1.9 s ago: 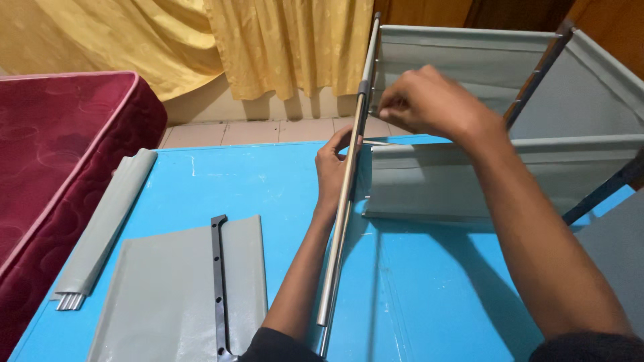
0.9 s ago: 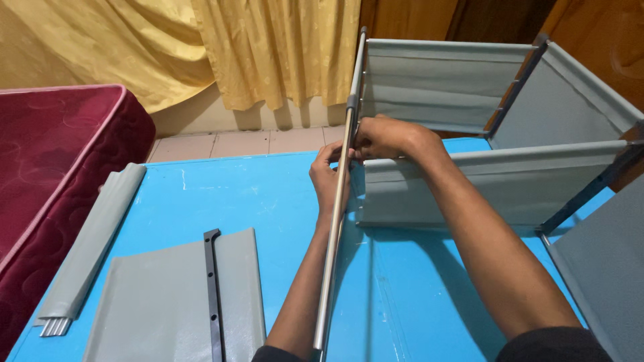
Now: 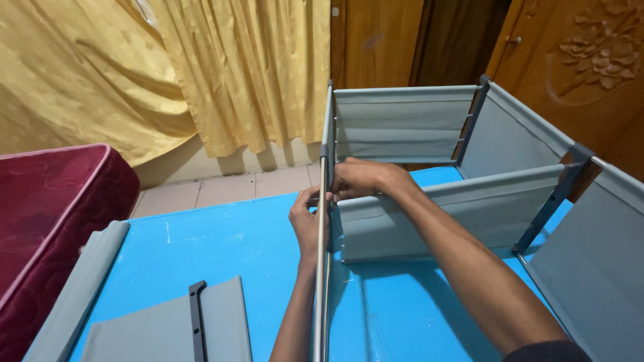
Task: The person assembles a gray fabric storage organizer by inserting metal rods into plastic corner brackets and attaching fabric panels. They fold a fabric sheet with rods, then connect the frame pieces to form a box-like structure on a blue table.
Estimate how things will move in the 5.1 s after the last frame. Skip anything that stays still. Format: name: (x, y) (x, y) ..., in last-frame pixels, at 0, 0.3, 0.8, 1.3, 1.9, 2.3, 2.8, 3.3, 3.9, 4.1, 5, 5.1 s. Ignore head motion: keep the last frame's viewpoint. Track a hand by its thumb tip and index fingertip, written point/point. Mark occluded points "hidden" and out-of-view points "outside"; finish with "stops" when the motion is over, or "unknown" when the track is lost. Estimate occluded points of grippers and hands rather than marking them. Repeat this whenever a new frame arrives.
gray fabric organizer frame with metal rods: (428, 156) (428, 155) (430, 157) (430, 158) (428, 155) (425, 152) (426, 157) (435, 156) (449, 160) (454, 155) (441, 165) (444, 163)
gray fabric shelf panel with rods: (448, 216) (446, 215) (445, 218) (443, 220) (441, 218) (438, 219) (441, 224) (444, 222) (452, 228) (464, 225) (435, 225) (435, 226)
left hand: (330, 193)/(325, 185) (330, 193)/(326, 188) (330, 194)/(327, 187) (331, 195)/(330, 187) (324, 190)/(326, 192) (333, 190)/(332, 187) (331, 189)/(332, 187) (316, 204)/(318, 189) (363, 237)/(360, 210) (372, 222)/(376, 198) (342, 221)/(333, 201) (340, 220)/(334, 205)
right hand: (339, 199)/(336, 197) (337, 201)/(333, 199) (332, 203)/(334, 199) (333, 203)/(336, 202) (350, 200)/(356, 210) (357, 196)/(365, 203) (354, 233)/(346, 213) (405, 219)/(399, 196) (576, 160)/(577, 140) (582, 167)/(579, 151) (478, 203)/(472, 185) (453, 204)/(447, 188)

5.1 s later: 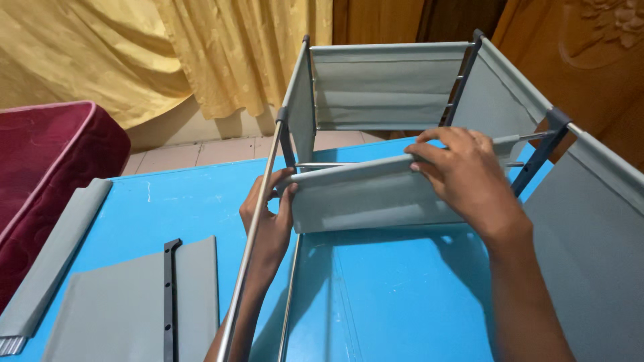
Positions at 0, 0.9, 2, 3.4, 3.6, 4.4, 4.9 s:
gray fabric organizer frame with metal rods: (404, 125) (401, 124) (415, 123) (398, 141) (372, 151) (364, 150) (357, 147)
gray fabric shelf panel with rods: (394, 191) (420, 189) (386, 198) (403, 208) stops
left hand: (296, 183)/(291, 168) (385, 168)/(382, 153) (537, 147)/(549, 121) (262, 211)/(257, 205) (276, 189)/(255, 153) (278, 146)/(295, 147) (276, 152)/(297, 150)
right hand: (415, 168)/(410, 152) (531, 142)/(516, 124) (565, 122)/(564, 131) (293, 230)/(281, 195) (243, 267)/(248, 235) (218, 273)/(262, 240) (234, 345)/(256, 309)

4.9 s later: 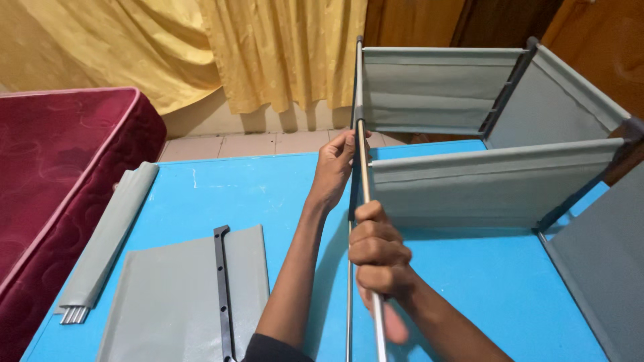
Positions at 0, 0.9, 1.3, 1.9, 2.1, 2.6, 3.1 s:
gray fabric organizer frame with metal rods: (463, 129) (460, 135) (461, 134) (462, 136) (464, 137) (468, 140) (440, 144)
left hand: (353, 135)/(370, 136) (365, 154)/(376, 152) (359, 155)/(379, 146) (384, 158)/(394, 168) (393, 163)/(403, 170) (394, 170)/(398, 185) (347, 177)/(351, 189)
right hand: (363, 304)/(366, 277) (391, 180)/(354, 188) (381, 146)/(384, 152) (399, 142)/(393, 163) (404, 148)/(403, 169) (400, 161)/(400, 188) (346, 173)/(348, 197)

